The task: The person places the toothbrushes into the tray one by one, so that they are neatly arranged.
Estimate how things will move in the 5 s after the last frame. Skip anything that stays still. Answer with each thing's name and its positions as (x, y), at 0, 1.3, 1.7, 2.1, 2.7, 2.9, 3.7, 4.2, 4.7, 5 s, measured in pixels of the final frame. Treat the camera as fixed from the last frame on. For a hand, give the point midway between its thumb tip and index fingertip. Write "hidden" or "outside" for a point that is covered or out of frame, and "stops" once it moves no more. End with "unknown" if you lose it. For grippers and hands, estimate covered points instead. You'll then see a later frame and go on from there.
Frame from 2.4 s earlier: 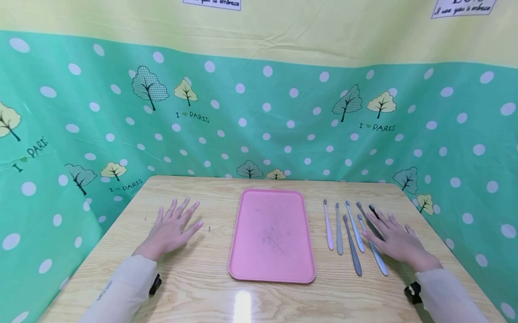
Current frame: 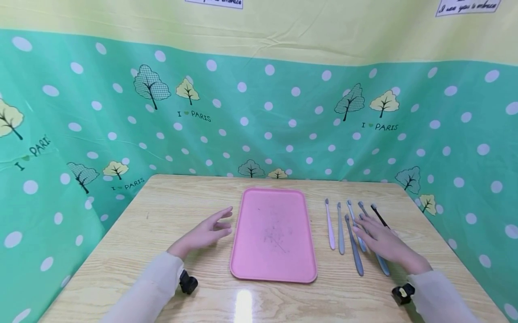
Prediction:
light pink toothbrush: (330, 224) (330, 224) (330, 224) (330, 224) (325, 224) (325, 225) (326, 223) (312, 220) (290, 221) (279, 222)
left hand: (227, 219) (235, 228) stops
right hand: (354, 225) (338, 228) (330, 231) (329, 231) (327, 233) (326, 233) (325, 233) (311, 230) (290, 234) (278, 235)

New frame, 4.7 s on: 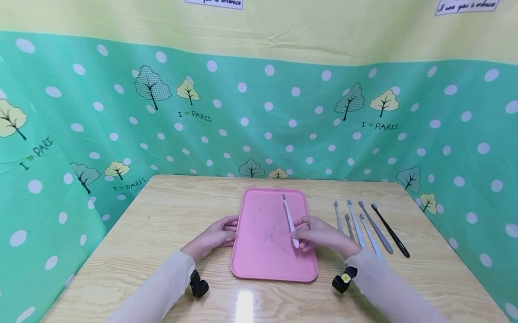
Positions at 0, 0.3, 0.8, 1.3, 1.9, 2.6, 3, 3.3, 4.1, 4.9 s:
light pink toothbrush: (291, 221) (279, 222) (265, 223) (256, 222) (248, 225) stops
right hand: (290, 233) (278, 235) (263, 236) (251, 236) (242, 239) (238, 237) (238, 235) (239, 234) stops

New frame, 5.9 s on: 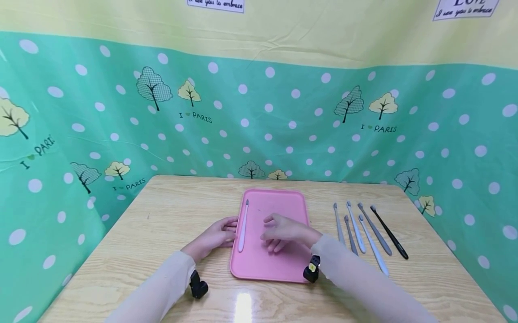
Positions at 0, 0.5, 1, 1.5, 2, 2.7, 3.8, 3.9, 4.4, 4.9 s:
right hand: (260, 231) (273, 226) (288, 223) (303, 221) (319, 227) (340, 234) (338, 237) (337, 238) (335, 239) (334, 241)

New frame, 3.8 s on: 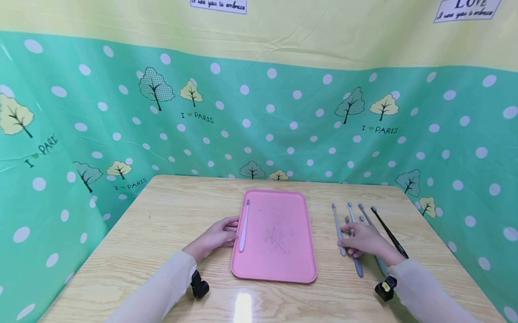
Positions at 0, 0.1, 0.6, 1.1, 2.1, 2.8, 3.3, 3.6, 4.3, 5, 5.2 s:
light gray toothbrush: (338, 230) (337, 230) (336, 230) (334, 230) (317, 223) (293, 226) (280, 228) (272, 228) (260, 229) (255, 228) (254, 229)
right hand: (339, 238) (338, 238) (335, 240) (335, 241) (316, 233) (291, 238) (278, 241) (269, 241) (257, 243) (250, 243) (249, 242)

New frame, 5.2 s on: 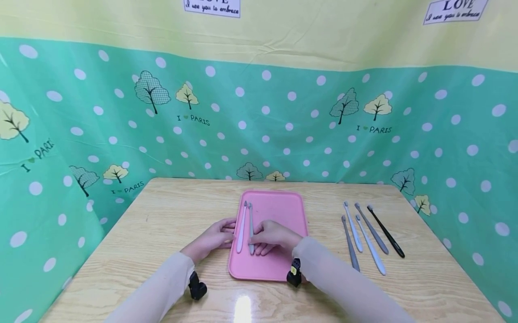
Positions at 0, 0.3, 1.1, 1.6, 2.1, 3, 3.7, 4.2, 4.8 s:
right hand: (247, 243) (248, 241) (246, 235) (246, 234) (246, 233) (254, 231) (272, 229) (283, 230) (297, 232)

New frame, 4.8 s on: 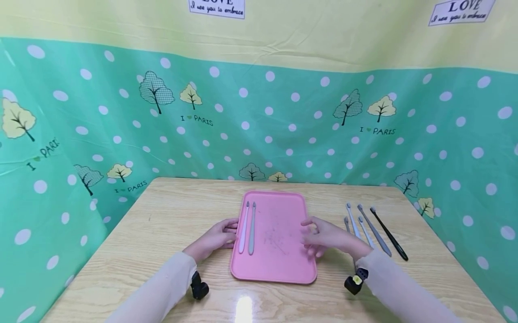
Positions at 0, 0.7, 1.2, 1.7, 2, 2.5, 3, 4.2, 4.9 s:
dark gray toothbrush: (348, 227) (348, 227) (348, 227) (348, 227) (356, 249) (356, 250) (352, 250) (347, 247) (332, 236)
right hand: (300, 233) (329, 246) (344, 253) (351, 255) (353, 257) (353, 257) (350, 258) (345, 255) (329, 245)

